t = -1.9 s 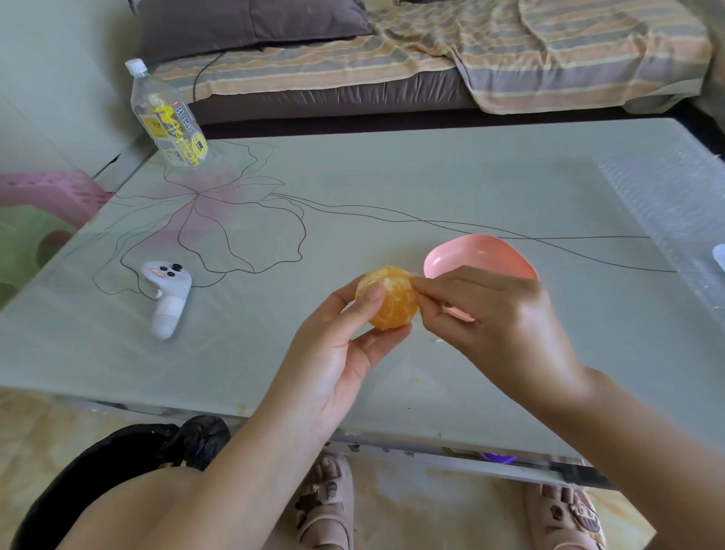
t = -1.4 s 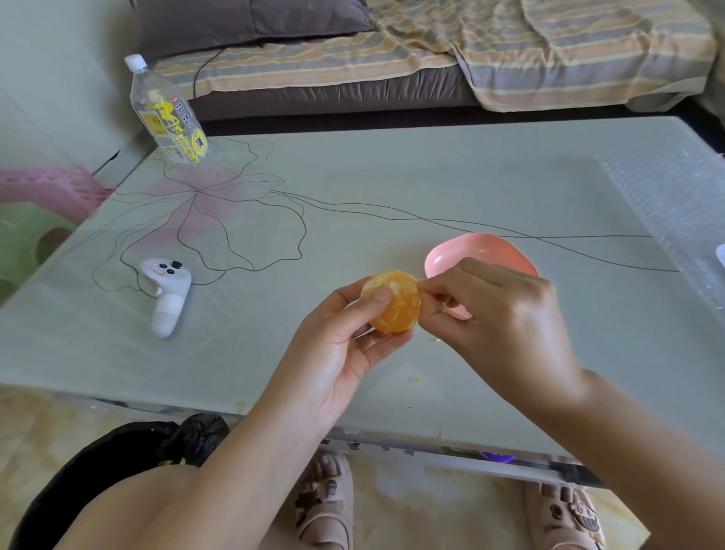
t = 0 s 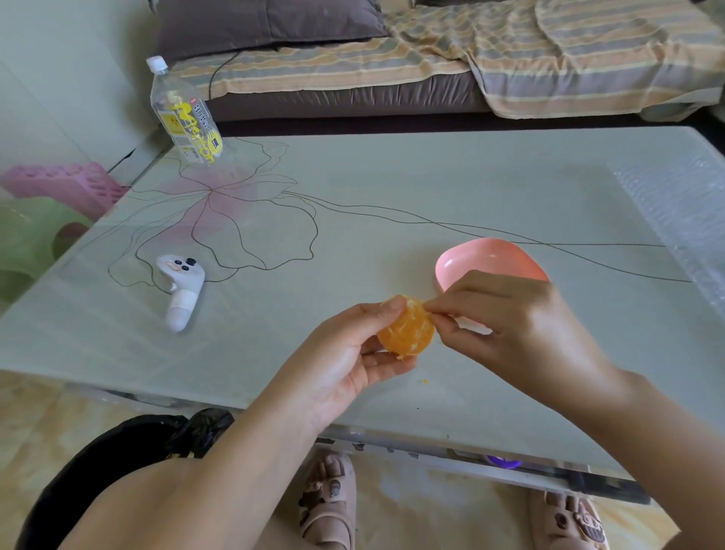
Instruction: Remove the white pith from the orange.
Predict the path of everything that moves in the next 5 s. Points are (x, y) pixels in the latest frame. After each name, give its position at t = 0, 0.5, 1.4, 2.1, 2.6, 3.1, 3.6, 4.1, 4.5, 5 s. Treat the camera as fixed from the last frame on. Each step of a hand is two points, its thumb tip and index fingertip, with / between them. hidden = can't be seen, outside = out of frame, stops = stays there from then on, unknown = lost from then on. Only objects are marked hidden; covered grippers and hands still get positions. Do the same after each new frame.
peeled orange: (406, 327) (405, 328) (390, 309) (394, 294) (394, 285) (390, 282) (381, 295) (387, 300) (376, 293) (375, 303)
left hand: (401, 303)/(411, 311) (407, 312)/(412, 314) (400, 312)/(394, 282) (422, 324)/(402, 263) (427, 316)/(403, 251) (432, 308)/(394, 248) (405, 321)/(386, 263) (414, 327)/(393, 268) (399, 319)/(370, 267) (380, 309)/(379, 298)
right hand: (437, 309)/(430, 310) (441, 316)/(441, 323) (424, 306)/(436, 310) (417, 307)/(423, 303) (422, 303)/(427, 301) (426, 302)/(424, 301) (436, 298)/(421, 299) (421, 300)/(444, 299) (425, 315)/(418, 318) (434, 321)/(415, 316)

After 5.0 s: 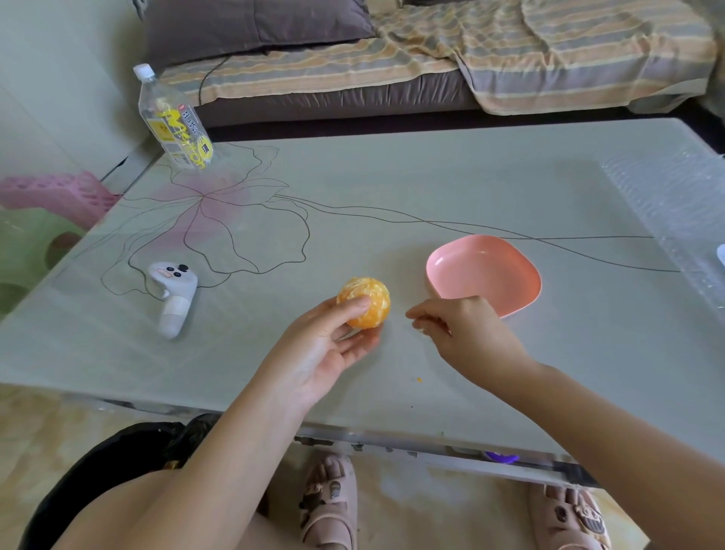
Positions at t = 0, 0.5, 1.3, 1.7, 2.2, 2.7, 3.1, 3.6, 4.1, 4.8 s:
peeled orange: (365, 303) (381, 308) (383, 318) (389, 318) (390, 314) (394, 315) (398, 308) (391, 294) (396, 301) (399, 306)
left hand: (369, 309)/(370, 298) (397, 342)/(384, 286) (402, 347)/(389, 282) (406, 348)/(397, 277) (407, 343)/(392, 294) (409, 342)/(401, 291) (410, 339)/(403, 280) (390, 320)/(396, 279) (395, 315)/(402, 288) (406, 309)/(411, 292)
right hand: (426, 319)/(407, 315) (425, 301)/(437, 302) (421, 305)/(422, 317) (426, 307)/(425, 316) (424, 306)/(412, 297) (433, 305)/(426, 310) (428, 297)/(425, 298) (442, 291)/(441, 272) (427, 296)/(421, 282) (434, 300)/(435, 310)

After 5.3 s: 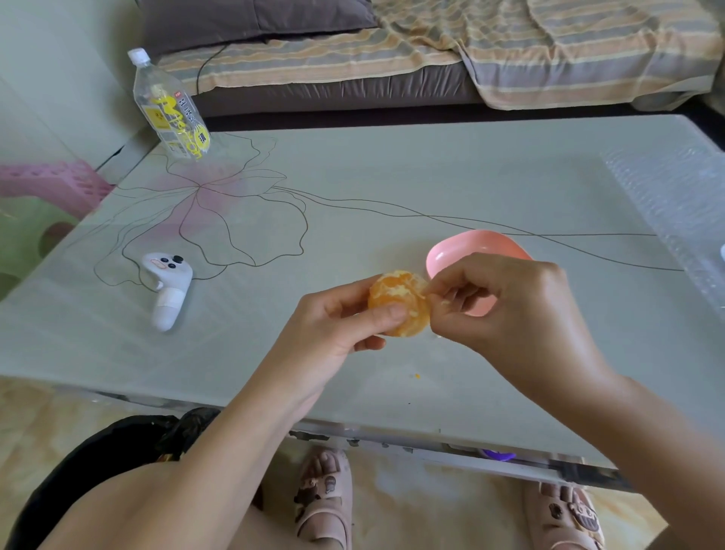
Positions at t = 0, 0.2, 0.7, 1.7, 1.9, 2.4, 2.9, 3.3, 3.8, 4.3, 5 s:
peeled orange: (400, 303) (396, 301) (401, 305) (410, 325) (403, 324) (360, 306) (365, 307) (375, 307) (376, 308) (384, 309) (380, 313)
left hand: (405, 311)/(412, 289) (396, 305)/(412, 293) (411, 310)/(405, 296) (406, 344)/(432, 298) (396, 344)/(424, 294) (357, 307)/(370, 302) (391, 327)/(374, 290) (406, 325)/(382, 289) (404, 330)/(386, 283) (410, 336)/(398, 279) (395, 340)/(388, 296)
right hand: (440, 308)/(431, 305) (427, 305)/(416, 285) (448, 293)/(446, 302) (444, 289)/(440, 296) (439, 295)/(437, 305) (451, 333)/(420, 333) (422, 297)/(408, 297) (408, 300)/(397, 296) (421, 308)/(409, 314) (424, 308)/(423, 310) (441, 306)/(418, 309)

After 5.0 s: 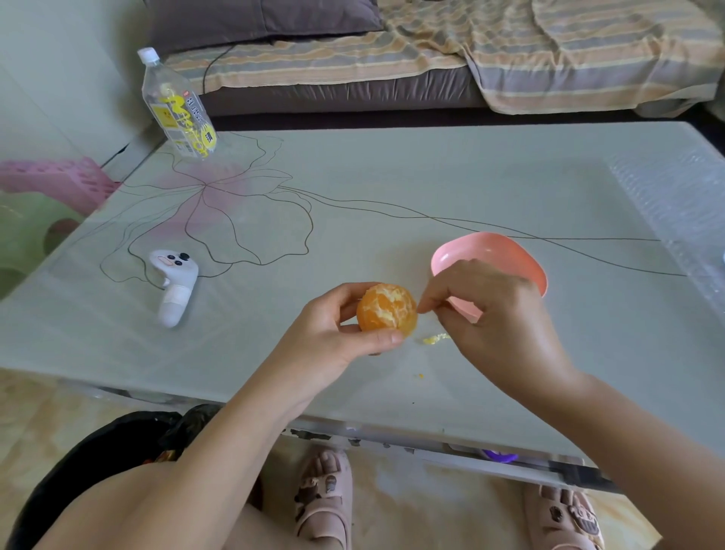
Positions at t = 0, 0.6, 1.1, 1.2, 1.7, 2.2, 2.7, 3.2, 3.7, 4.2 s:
peeled orange: (387, 312) (382, 309) (379, 313) (379, 313) (380, 314) (384, 314) (389, 314) (400, 321) (372, 318) (372, 321)
left hand: (402, 339)/(395, 296) (402, 331)/(393, 292) (414, 335)/(390, 284) (414, 336)/(391, 285) (414, 337)/(391, 279) (419, 341)/(399, 279) (424, 345)/(406, 278) (422, 360)/(421, 291) (402, 340)/(387, 299) (407, 341)/(387, 299)
right hand: (448, 306)/(425, 308) (438, 302)/(433, 303) (413, 312)/(402, 298) (416, 313)/(403, 300) (424, 309)/(412, 314) (421, 312)/(412, 311) (431, 318)/(426, 315) (436, 303)/(435, 308) (443, 313)/(416, 320) (427, 304)/(413, 302)

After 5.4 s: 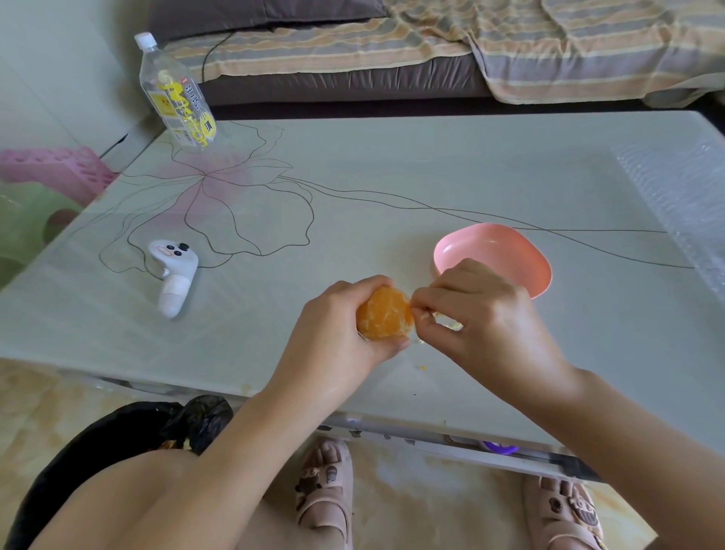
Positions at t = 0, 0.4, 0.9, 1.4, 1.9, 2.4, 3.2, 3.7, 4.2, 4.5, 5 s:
peeled orange: (384, 313) (388, 301) (393, 305) (396, 302) (398, 297) (404, 305) (397, 290) (390, 293) (397, 301) (399, 300) (398, 292)
left hand: (414, 340)/(402, 285) (415, 339)/(411, 270) (424, 339)/(415, 268) (423, 337)/(416, 266) (429, 334)/(418, 259) (442, 334)/(426, 274) (423, 333)/(412, 258) (414, 331)/(400, 261) (419, 337)/(411, 271) (416, 339)/(415, 270) (419, 337)/(413, 258)
right hand: (427, 302)/(420, 311) (428, 293)/(411, 285) (433, 296)/(422, 298) (442, 296)/(432, 304) (432, 300)/(423, 278) (452, 290)/(444, 300) (463, 290)/(456, 293) (423, 291)/(416, 269) (436, 296)/(419, 284) (436, 299)/(423, 284) (445, 294)/(441, 288)

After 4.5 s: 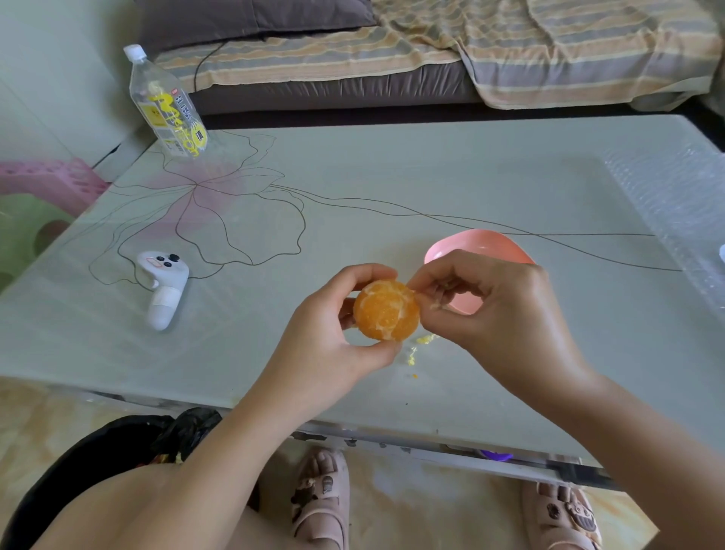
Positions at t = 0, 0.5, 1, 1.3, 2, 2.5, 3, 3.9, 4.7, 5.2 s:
peeled orange: (386, 311) (384, 302) (382, 310) (389, 316) (368, 307) (365, 307) (362, 310) (380, 317) (373, 301) (384, 311)
left hand: (405, 349)/(402, 279) (406, 347)/(399, 268) (395, 354)/(402, 274) (401, 360)/(409, 282) (392, 345)/(380, 277) (389, 341)/(376, 278) (385, 341)/(372, 280) (412, 348)/(393, 298) (405, 327)/(379, 285) (415, 340)/(399, 288)
right hand: (424, 308)/(410, 294) (433, 303)/(428, 297) (412, 303)/(393, 282) (412, 306)/(410, 305) (437, 299)/(420, 307) (413, 322)/(416, 322) (424, 305)/(405, 301) (398, 324)/(385, 303) (404, 312)/(410, 311) (418, 302)/(408, 298)

